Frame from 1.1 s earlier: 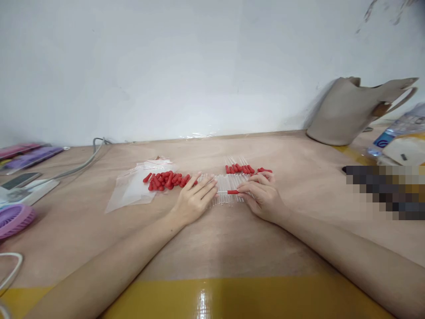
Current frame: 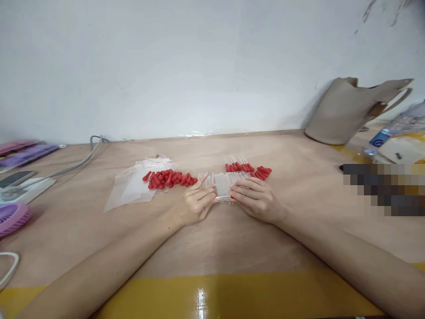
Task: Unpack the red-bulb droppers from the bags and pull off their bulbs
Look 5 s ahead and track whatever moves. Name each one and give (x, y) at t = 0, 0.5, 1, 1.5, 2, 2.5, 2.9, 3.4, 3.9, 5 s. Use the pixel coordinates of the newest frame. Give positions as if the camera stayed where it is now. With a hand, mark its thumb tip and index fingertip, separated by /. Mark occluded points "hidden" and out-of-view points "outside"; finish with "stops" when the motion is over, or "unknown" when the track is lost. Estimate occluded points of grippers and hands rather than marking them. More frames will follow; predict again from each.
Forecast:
red rubber dropper bulb: (233, 198) (237, 196) (275, 161) (269, 162) (264, 168) hidden hidden hidden hidden hidden
clear dropper tube: (222, 198) (225, 197) (201, 180) (206, 184) hidden hidden hidden hidden hidden hidden
red rubber dropper bulb: hidden hidden hidden hidden hidden hidden hidden (251, 166) (231, 192) (235, 202)
clear dropper tube: hidden hidden hidden hidden hidden hidden hidden hidden (219, 192) (225, 201)
left hand: (216, 200)/(219, 200) (214, 198)/(217, 197) (200, 180)/(204, 176) (207, 184)/(212, 183) (218, 202)/(217, 188) (215, 197)/(216, 184) (212, 194)/(215, 186) (209, 192)/(215, 181) (214, 193)/(218, 189) (213, 202)/(217, 200)
right hand: (235, 199)/(230, 197) (243, 196)/(234, 195) (270, 162)/(272, 161) (272, 166)/(266, 161) (266, 170)/(267, 169) (259, 168)/(258, 169) (239, 165)/(241, 169) (249, 169)/(246, 169) (238, 195)/(233, 190) (244, 197)/(234, 199)

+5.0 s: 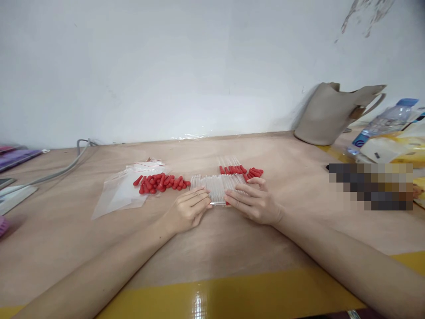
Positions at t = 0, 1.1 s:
red rubber dropper bulb: (228, 205) (258, 169)
clear dropper tube: (218, 204) (199, 186)
left hand: (206, 205)/(210, 203) (199, 192)/(202, 184)
right hand: (237, 200)/(227, 201) (260, 164)/(258, 166)

